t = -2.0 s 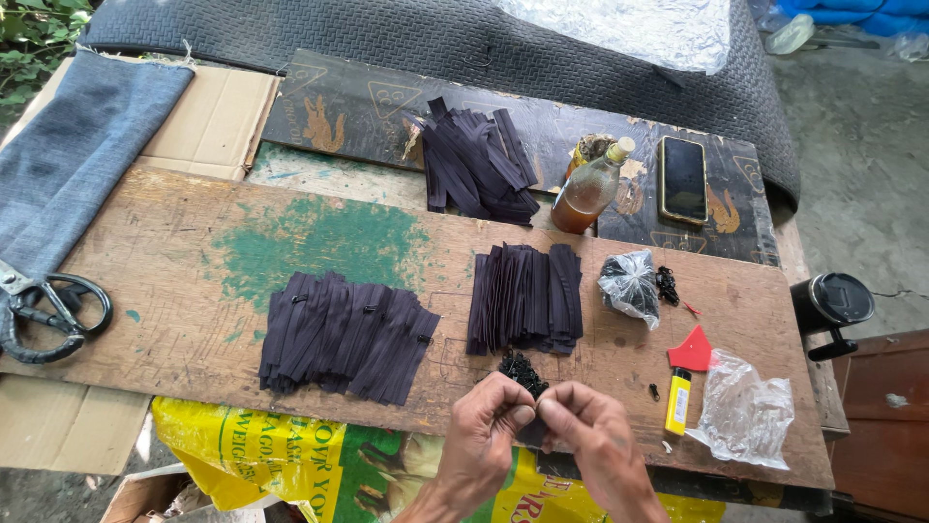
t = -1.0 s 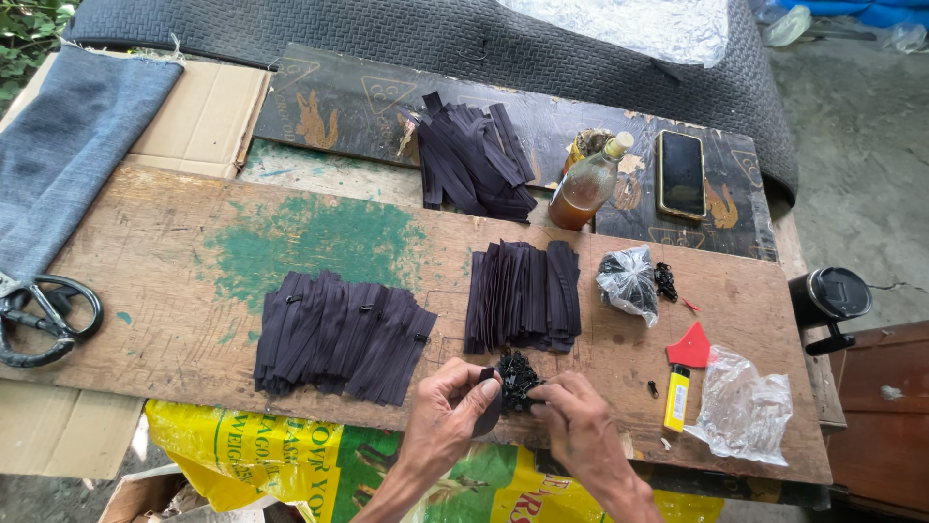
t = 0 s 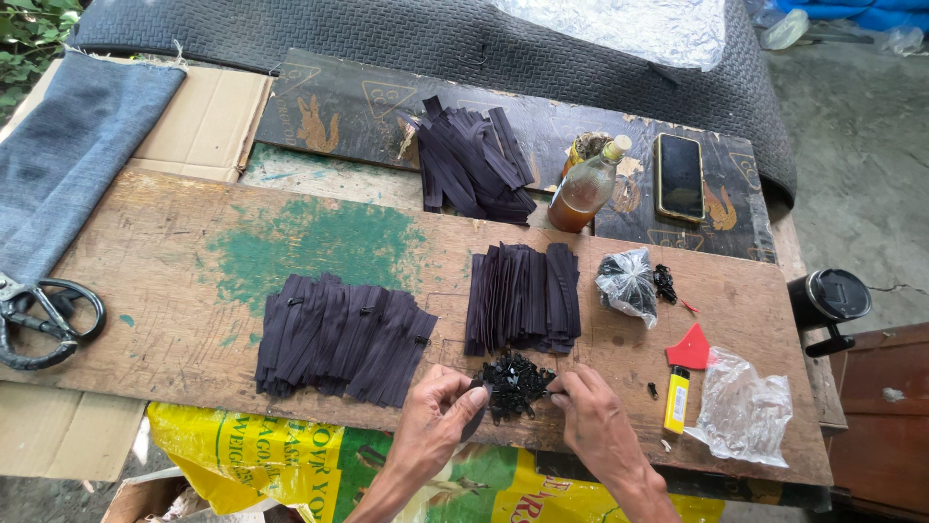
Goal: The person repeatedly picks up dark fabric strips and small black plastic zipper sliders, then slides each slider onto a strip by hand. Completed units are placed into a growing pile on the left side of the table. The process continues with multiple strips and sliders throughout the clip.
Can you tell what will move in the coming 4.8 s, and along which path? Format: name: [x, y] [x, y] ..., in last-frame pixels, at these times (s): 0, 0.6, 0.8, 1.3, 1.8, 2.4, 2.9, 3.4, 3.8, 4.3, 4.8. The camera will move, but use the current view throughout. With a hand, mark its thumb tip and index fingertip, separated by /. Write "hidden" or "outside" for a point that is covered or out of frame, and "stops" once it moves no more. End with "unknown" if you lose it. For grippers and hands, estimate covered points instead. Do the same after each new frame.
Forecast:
dark fabric zipper strip: [473, 415] [513, 441] [519, 450] [520, 455] [518, 457] [516, 433] [526, 431] [530, 438] [530, 440] [529, 446] [535, 448]
small black zipper slider: [552, 391] [556, 390] [543, 412] [541, 414] [538, 416] [531, 397] [533, 415] [534, 428] [536, 430] stops
left hand: [484, 394]/[479, 400] [522, 405]/[529, 407] [532, 414]/[538, 413] [532, 418]/[537, 427] [531, 419]/[534, 429] [519, 394]/[525, 404] [523, 407]/[524, 417] [527, 427]/[529, 432] [527, 429]/[523, 432] [528, 423]/[534, 428] [531, 419]/[534, 421]
right hand: [562, 396]/[559, 390] [578, 399]/[569, 388] [558, 408]/[551, 398] [556, 410]/[548, 400] [550, 417]/[545, 407] [559, 392]/[542, 377] [545, 421]/[545, 376] [544, 439]/[542, 388] [545, 436]/[537, 400] [549, 434]/[543, 413] [549, 430]/[545, 414]

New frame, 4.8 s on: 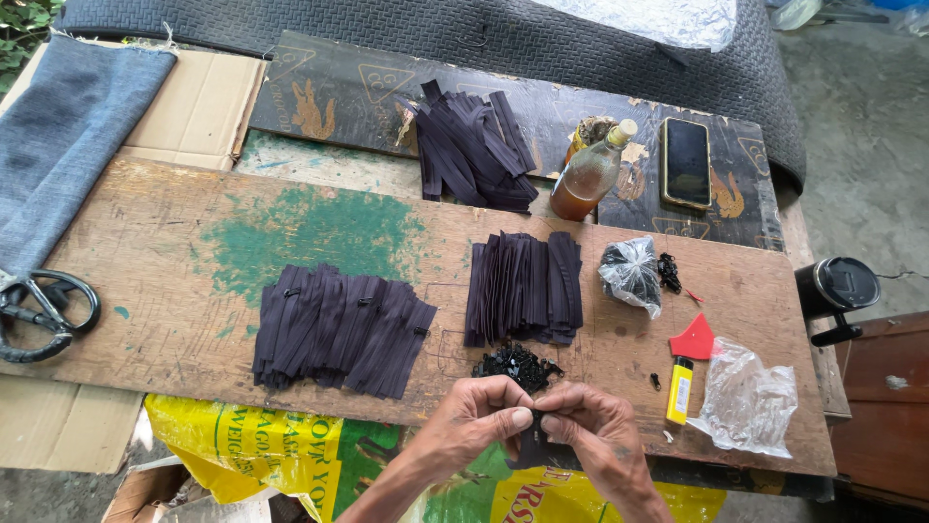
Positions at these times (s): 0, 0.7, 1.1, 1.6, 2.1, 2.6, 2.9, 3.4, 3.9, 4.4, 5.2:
dark fabric zipper strip: [533, 443] [537, 443] [536, 441] [535, 427] [522, 426] [520, 424] [521, 429] [511, 420] [412, 338] [404, 347] [404, 347]
small black zipper slider: [537, 431] [544, 427] [544, 429] [539, 425] [528, 411] [529, 410] [529, 409] [518, 393] [466, 357] [419, 325] [419, 325]
left hand: [529, 414]/[532, 416] [534, 409]/[538, 415] [536, 410]/[537, 417] [530, 402]/[533, 404] [523, 391]/[527, 399] [521, 378]/[521, 392] [520, 379]/[521, 389] [505, 399]/[496, 343] [405, 324]/[396, 292] [420, 369]/[430, 341] [506, 330]/[503, 291]
right hand: [547, 425]/[542, 409] [551, 419]/[559, 414] [550, 415]/[552, 412] [562, 411]/[571, 402] [542, 420]/[535, 398] [539, 410]/[541, 406] [538, 407]/[541, 411] [540, 398]/[539, 387] [558, 393]/[558, 383] [576, 322]/[585, 295] [567, 310]/[577, 297]

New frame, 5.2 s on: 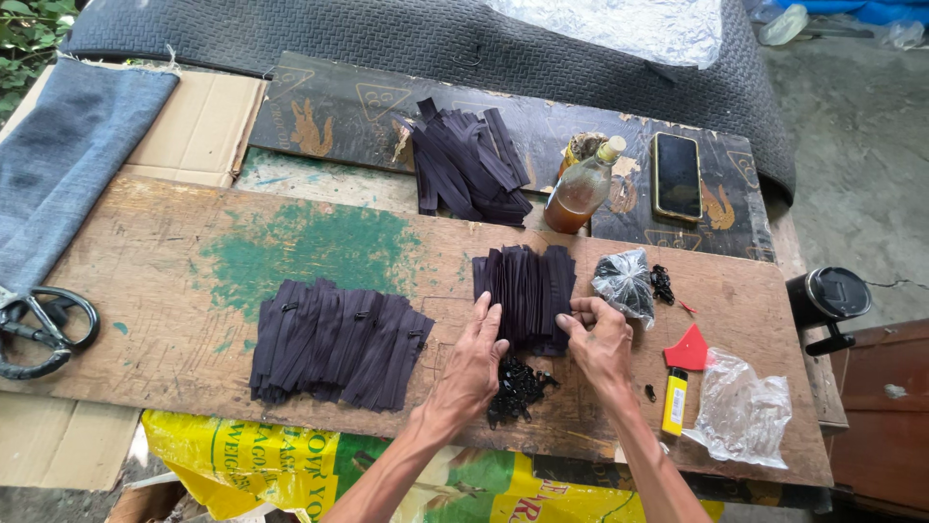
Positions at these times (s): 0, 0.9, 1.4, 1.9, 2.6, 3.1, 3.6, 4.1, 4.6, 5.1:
dark fabric zipper strip: [557, 302] [525, 411] [528, 426] [523, 429] [484, 406] [495, 418] [501, 422] [516, 426] [515, 456] [513, 460]
small black zipper slider: hidden hidden hidden hidden hidden [542, 369] [559, 380] [555, 389] [535, 413] [532, 414]
left hand: [501, 338]/[498, 300] [525, 405]/[510, 356] [529, 408]/[530, 394] [524, 401]/[521, 404] [492, 390]/[493, 391] [505, 393]/[506, 396] [505, 396]/[509, 398] [520, 405]/[525, 405] [527, 417]/[531, 423] [525, 417]/[528, 425]
right hand: [562, 317]/[572, 304] [562, 403]/[554, 389] [541, 409]/[536, 402] [542, 400]/[535, 398] [573, 391]/[566, 382] [558, 377]/[547, 366] [575, 381]/[560, 378] [571, 392]/[561, 384] [549, 407]/[540, 399] [540, 419]/[537, 412]

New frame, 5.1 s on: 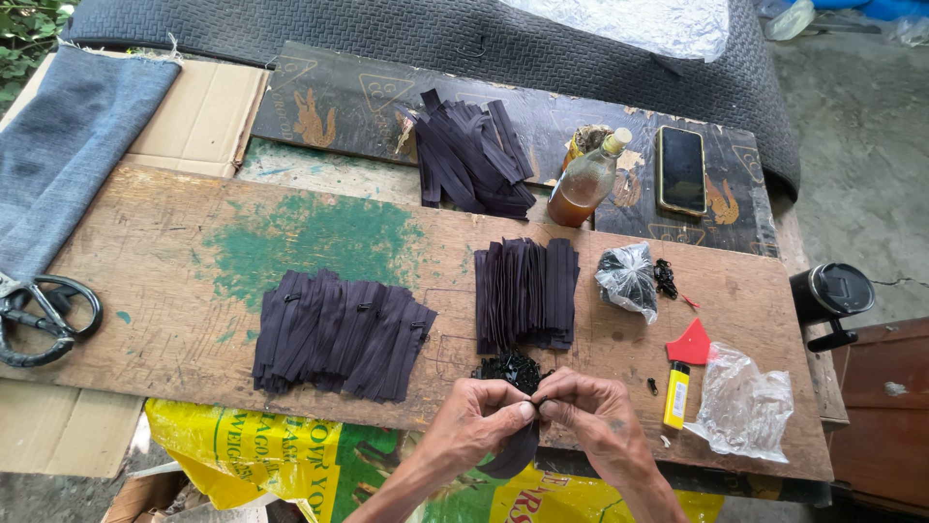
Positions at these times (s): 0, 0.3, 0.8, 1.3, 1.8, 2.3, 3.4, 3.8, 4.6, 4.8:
dark fabric zipper strip: [517, 450] [515, 443] [523, 415] [531, 425] [530, 429] stops
left hand: [529, 408]/[531, 416] [530, 404]/[529, 411] [521, 391]/[521, 399] [526, 409]/[523, 416] [528, 414]/[523, 420] [528, 409]/[530, 416] [525, 411]/[531, 416] [524, 411]/[528, 419] [527, 402]/[531, 408] [525, 404]/[530, 409]
right hand: [544, 410]/[540, 404] [539, 401]/[535, 393] [538, 398]/[536, 365] [546, 424]/[542, 381] [542, 428]/[530, 410] [546, 417]/[539, 399] [548, 414]/[538, 399] [546, 418]/[534, 405] [548, 415]/[541, 395] [548, 414]/[542, 396]

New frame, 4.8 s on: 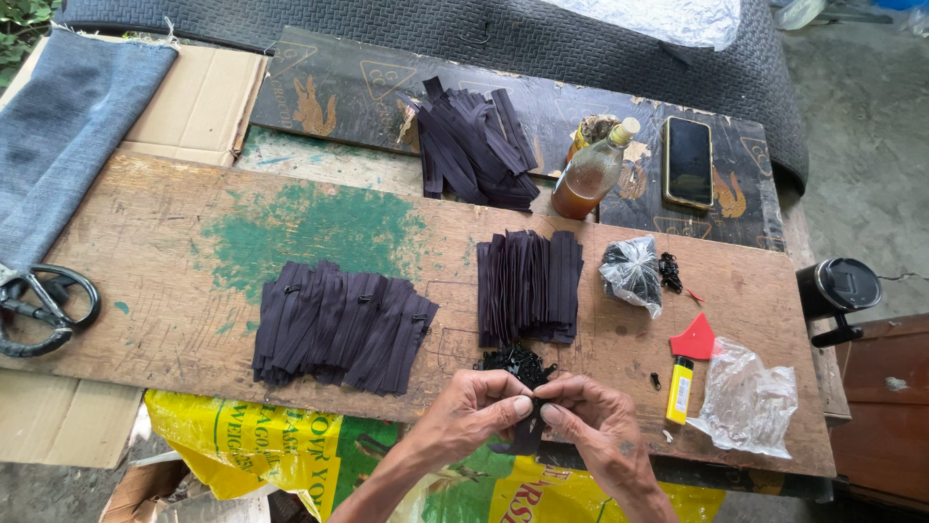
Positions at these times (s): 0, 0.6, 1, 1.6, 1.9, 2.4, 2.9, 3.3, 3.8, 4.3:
small black zipper slider: [536, 414] [536, 414] [538, 414] [539, 411] [541, 404] [542, 407] [540, 398] [529, 408] [533, 394] [535, 391]
left hand: [526, 403]/[531, 408] [526, 402]/[532, 407] [528, 403]/[531, 406] [533, 399]/[532, 406] [531, 401]/[533, 407] [532, 401]/[536, 408] [529, 396]/[531, 399] [525, 388]/[529, 396] [524, 370]/[521, 386] [523, 381]/[525, 394]
right hand: [549, 413]/[543, 395] [550, 415]/[545, 392] [549, 414]/[542, 395] [543, 407]/[543, 398] [549, 406]/[558, 386] [547, 411]/[551, 408] [543, 405]/[551, 385] [524, 418]/[538, 399] [542, 397]/[540, 392] [539, 394]/[543, 387]

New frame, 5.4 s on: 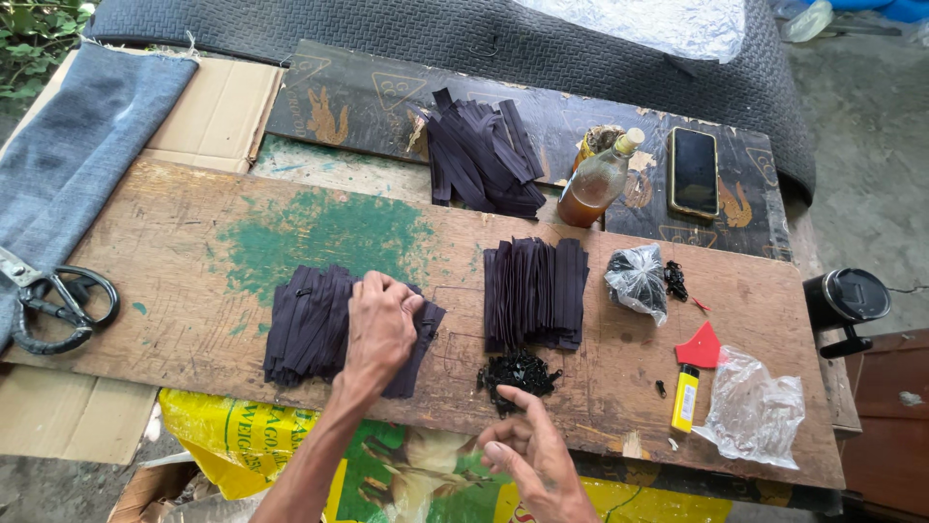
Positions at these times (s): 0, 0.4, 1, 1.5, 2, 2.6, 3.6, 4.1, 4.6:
dark fabric zipper strip: hidden hidden hidden hidden [569, 292] [548, 393] [537, 428] [540, 423] [480, 424]
left hand: [419, 298]/[410, 304] [432, 313]/[406, 273] [433, 324]/[412, 291] [517, 340]/[494, 295] [542, 344]/[544, 305] [542, 395]/[529, 353] [541, 401]/[541, 401] [541, 418]/[539, 408] [491, 387]/[494, 390]
right hand: [493, 444]/[502, 388] [551, 409]/[556, 375] [554, 397]/[555, 367] [566, 309]/[570, 301] [569, 316]/[583, 317] [555, 421]/[554, 408] [552, 409]/[548, 405] [556, 395]/[548, 394] [567, 386]/[555, 379]

